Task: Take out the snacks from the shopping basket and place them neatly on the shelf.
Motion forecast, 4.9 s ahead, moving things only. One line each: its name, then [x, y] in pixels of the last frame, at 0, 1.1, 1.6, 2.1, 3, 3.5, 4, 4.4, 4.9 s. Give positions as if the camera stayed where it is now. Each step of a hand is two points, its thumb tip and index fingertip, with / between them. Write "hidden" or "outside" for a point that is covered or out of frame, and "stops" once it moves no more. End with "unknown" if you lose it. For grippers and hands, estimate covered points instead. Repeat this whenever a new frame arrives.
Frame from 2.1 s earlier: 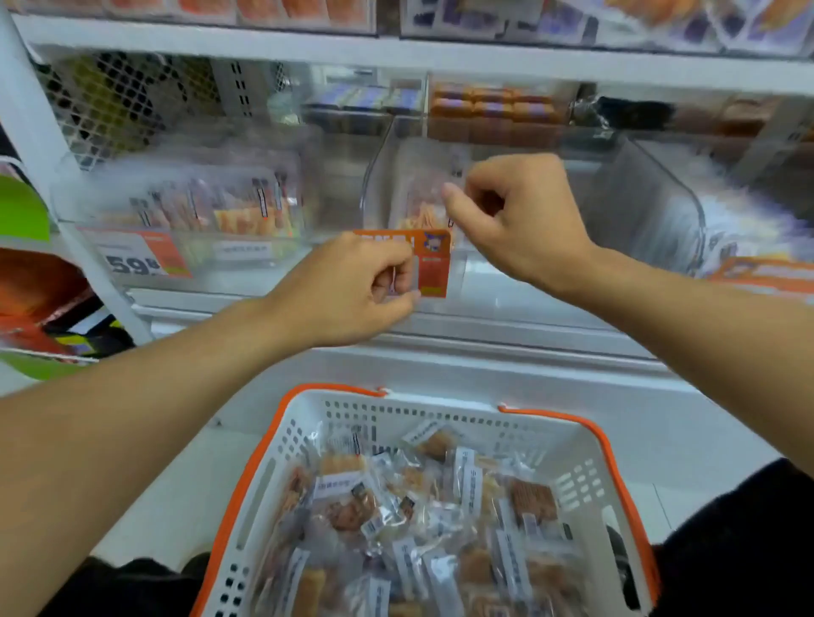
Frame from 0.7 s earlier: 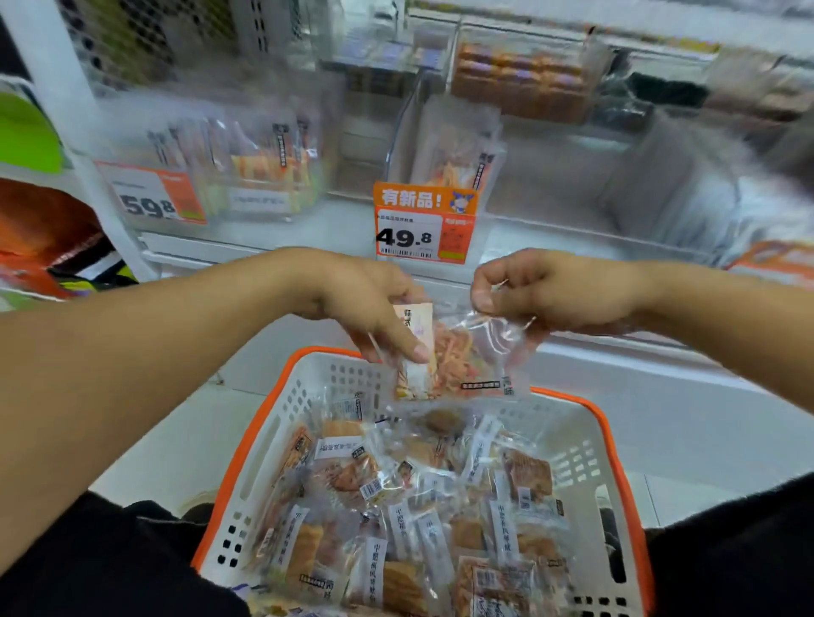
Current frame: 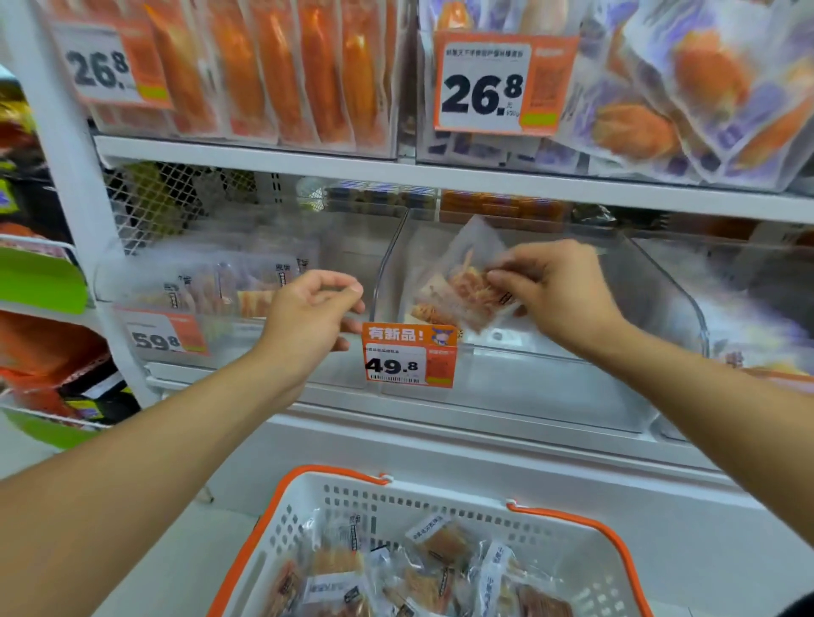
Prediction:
clear packet of shredded squid: [468, 280] [441, 298] stops
clear packet with orange-brown fish slice: [541, 603] [541, 603] [541, 603] [541, 603] outside [451, 538] [376, 398] [330, 361] [253, 278]
left hand: [355, 285]/[356, 284] [417, 407]/[376, 411] [392, 403]/[379, 368] [414, 574]/[404, 543] [425, 594]/[416, 565] outside/[436, 526] [369, 433]/[372, 406] [303, 387]/[323, 360] [183, 336]/[188, 327]
right hand: [492, 274]/[488, 275] [467, 379]/[507, 403] [483, 470]/[496, 468] outside/[478, 553] outside/[518, 594] [459, 526]/[438, 534] [409, 449]/[413, 467] [358, 394]/[360, 396] [263, 234]/[279, 245]

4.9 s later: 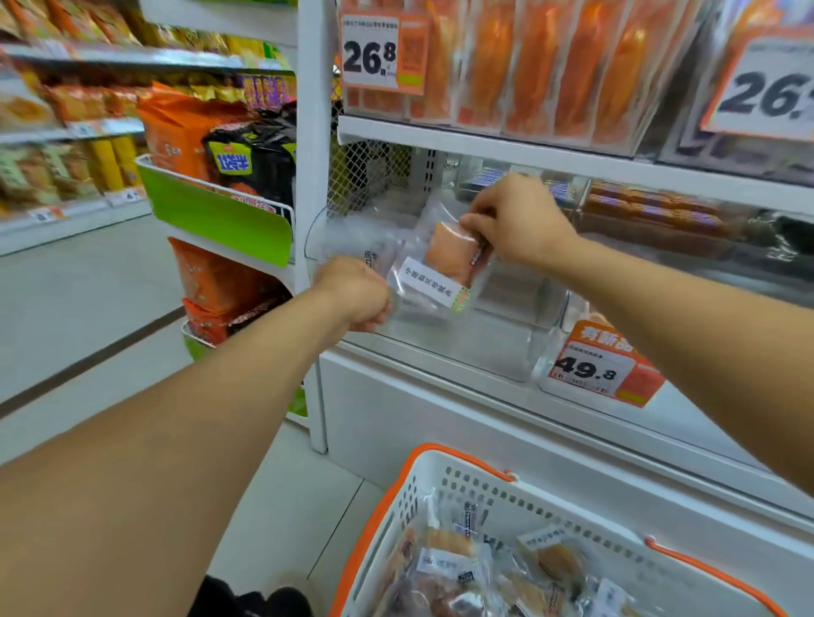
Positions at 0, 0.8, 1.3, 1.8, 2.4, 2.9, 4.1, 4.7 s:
clear packet with orange-brown fish slice: [441, 258] [431, 282] [431, 278] [431, 278] [431, 278] hidden hidden hidden
clear packet with reddish-brown fish slice: [460, 604] [460, 604] [460, 604] [454, 607] [526, 406] [493, 248] [433, 283] [431, 285]
left hand: [380, 301]/[391, 293] [388, 306]/[387, 300] [438, 368]/[422, 367] [490, 482]/[476, 470] [525, 470]/[532, 370] [499, 287]/[513, 274] [396, 301]/[406, 322] [451, 433]/[452, 436]
right hand: [465, 219]/[474, 231] [434, 255]/[456, 253] [464, 288]/[487, 303] [478, 608]/[502, 614] [545, 385]/[548, 383] [531, 268]/[551, 263] [449, 249]/[466, 236] [449, 557]/[482, 573]

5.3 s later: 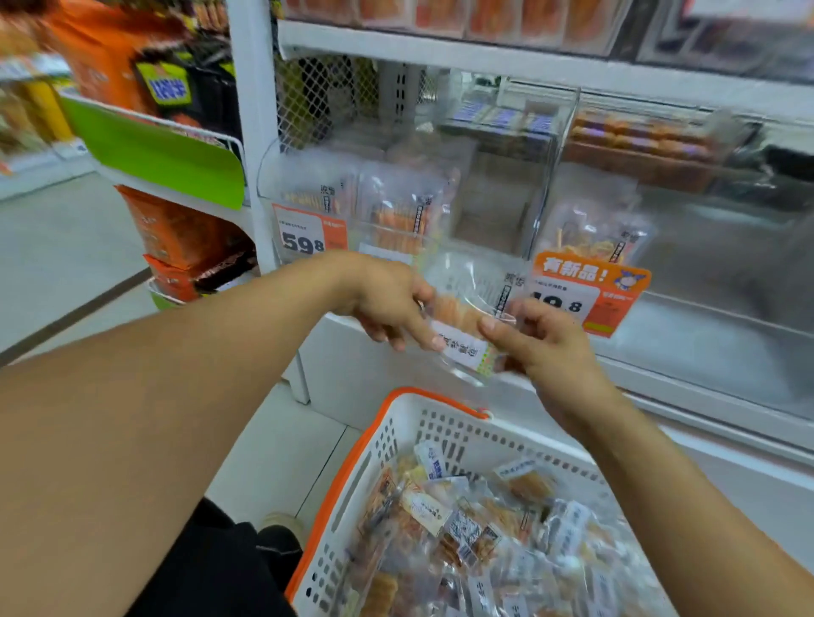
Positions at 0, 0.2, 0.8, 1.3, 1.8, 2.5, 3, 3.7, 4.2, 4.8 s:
white-labelled packet with golden fish slice: [468, 318] [465, 217] [391, 232] stops
left hand: [438, 351]/[430, 329] [432, 248]/[425, 223] [328, 194]/[340, 187] [396, 381]/[382, 382] [417, 356]/[407, 353] [652, 270]/[655, 258] [527, 164]/[532, 168] [543, 189]/[541, 200] [497, 399]/[488, 400] [513, 501]/[504, 482]
right hand: [484, 330]/[511, 350] [476, 239]/[485, 241] [417, 232]/[433, 235] [408, 450]/[417, 429] [399, 491]/[411, 488] outside/[775, 182] [752, 195]/[737, 197] [615, 247]/[637, 264] [551, 403]/[599, 428] [604, 599]/[620, 595]

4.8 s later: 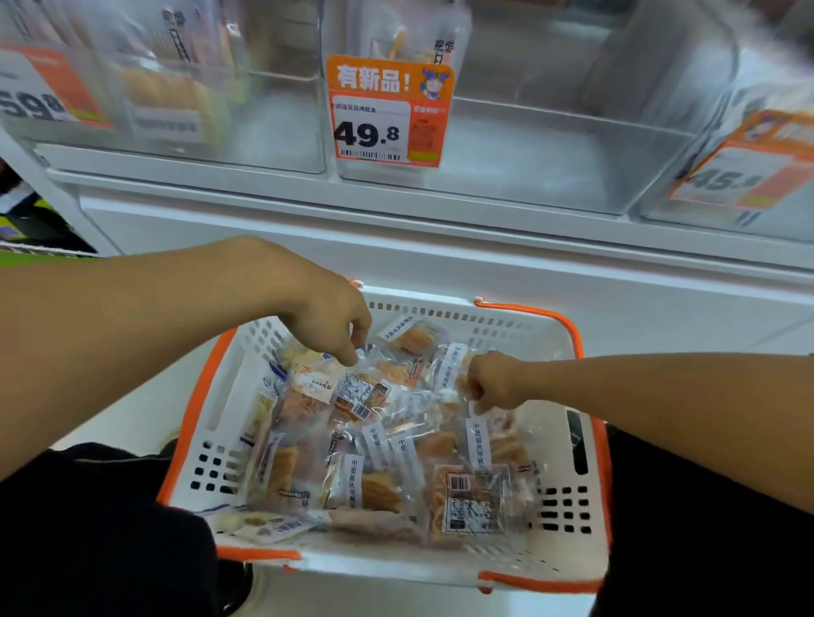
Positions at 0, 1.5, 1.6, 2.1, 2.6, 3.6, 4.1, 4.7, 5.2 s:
white-labelled packet with golden fish slice: [460, 370] [144, 61] [149, 73] [148, 74] [148, 74] [148, 74] hidden hidden hidden
white-labelled packet with tan fish slice: hidden hidden hidden [416, 370] [455, 372] outside [143, 66] [171, 88] [160, 94]
left hand: [366, 355]/[364, 341] outside outside/[6, 37] [222, 211]/[213, 226] [356, 311]/[348, 311] outside [25, 31]/[43, 2] [90, 44]/[88, 36] [364, 310]/[350, 308]
right hand: [476, 412]/[487, 405] [138, 10]/[175, 27] [144, 24]/[180, 49] [204, 65]/[257, 104] [477, 388]/[464, 348] outside [137, 43]/[136, 35] outside/[225, 66] [409, 257]/[378, 245]

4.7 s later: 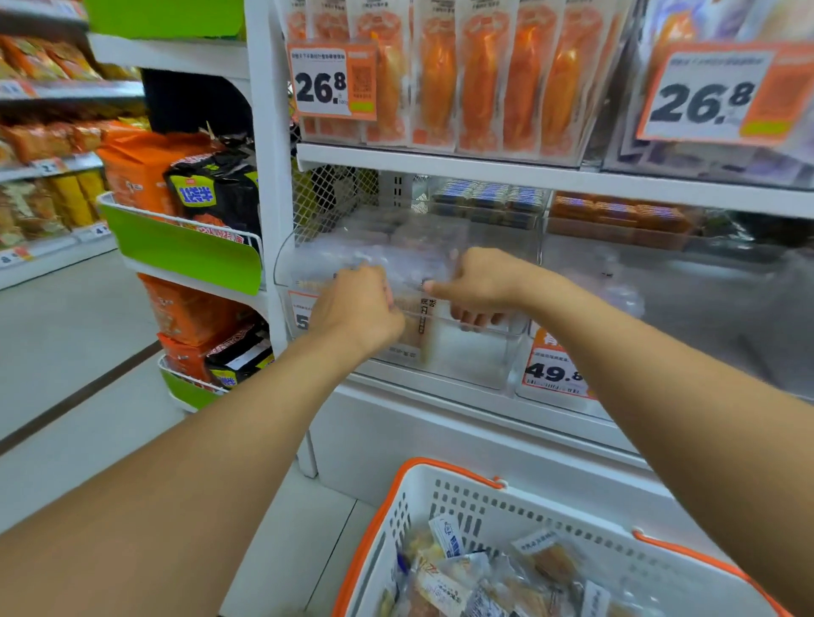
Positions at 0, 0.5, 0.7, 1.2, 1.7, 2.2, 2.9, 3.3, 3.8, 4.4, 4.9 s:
clear packet of shredded squid: hidden [524, 596] [524, 596] [524, 596] [524, 596] [527, 586] [700, 432] [768, 333] [670, 273] [621, 313] [596, 325]
left hand: [386, 309]/[389, 306] [538, 534]/[523, 528] outside/[562, 607] [560, 609]/[547, 584] [536, 585]/[520, 553] [540, 576]/[514, 538] outside/[731, 415] [698, 374]/[702, 322] [604, 266]/[617, 259] [575, 281]/[583, 274] [554, 296]/[560, 291]
right hand: [419, 285]/[456, 319] [582, 483]/[549, 463] outside/[600, 586] outside [548, 609]/[541, 572] [548, 583]/[549, 587] [750, 430]/[713, 433] [795, 375]/[772, 361] [682, 292]/[695, 289] [651, 338]/[661, 342] [620, 352]/[623, 370]

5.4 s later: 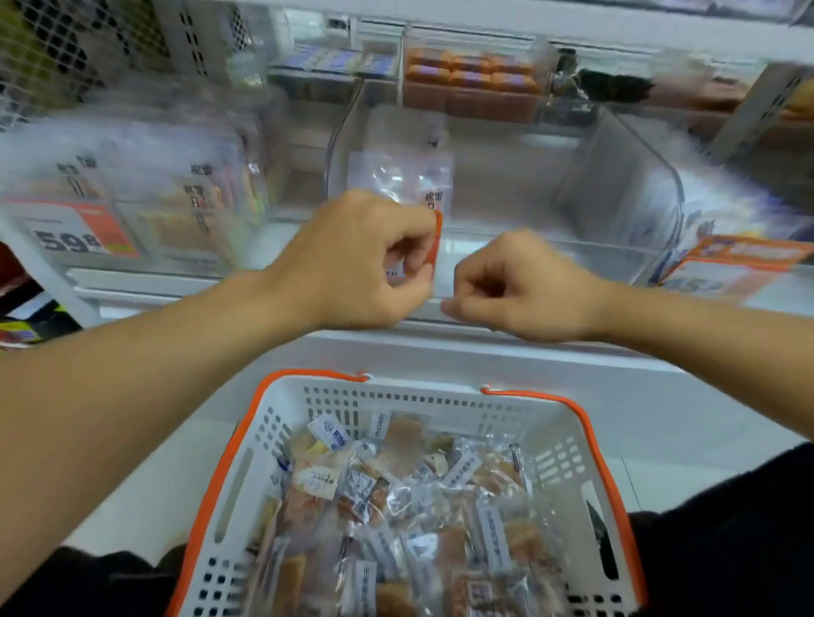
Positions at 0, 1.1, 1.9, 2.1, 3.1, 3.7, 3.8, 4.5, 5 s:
clear packet of shredded squid: [362, 490] [401, 376] [434, 143] [461, 118] [403, 198] [401, 189] [401, 189] [401, 189] hidden
clear packet of shredded squid: [312, 494] [312, 494] [312, 494] [312, 494] [312, 494] [312, 494] [312, 494] [343, 444] [448, 135]
left hand: [429, 261]/[414, 258] [358, 447]/[410, 353] [462, 196]/[458, 181] [418, 111]/[399, 97] [356, 181]/[366, 164] [351, 225]/[334, 237] [357, 336]/[342, 336] [308, 414]/[323, 343] [429, 179]/[434, 176]
right hand: [446, 300]/[482, 314] [425, 366]/[406, 384] [490, 199]/[486, 194] [516, 101]/[517, 80] [423, 191]/[433, 201] [433, 221]/[464, 268] [367, 413]/[387, 413] [359, 404]/[371, 398] [515, 170]/[491, 141]

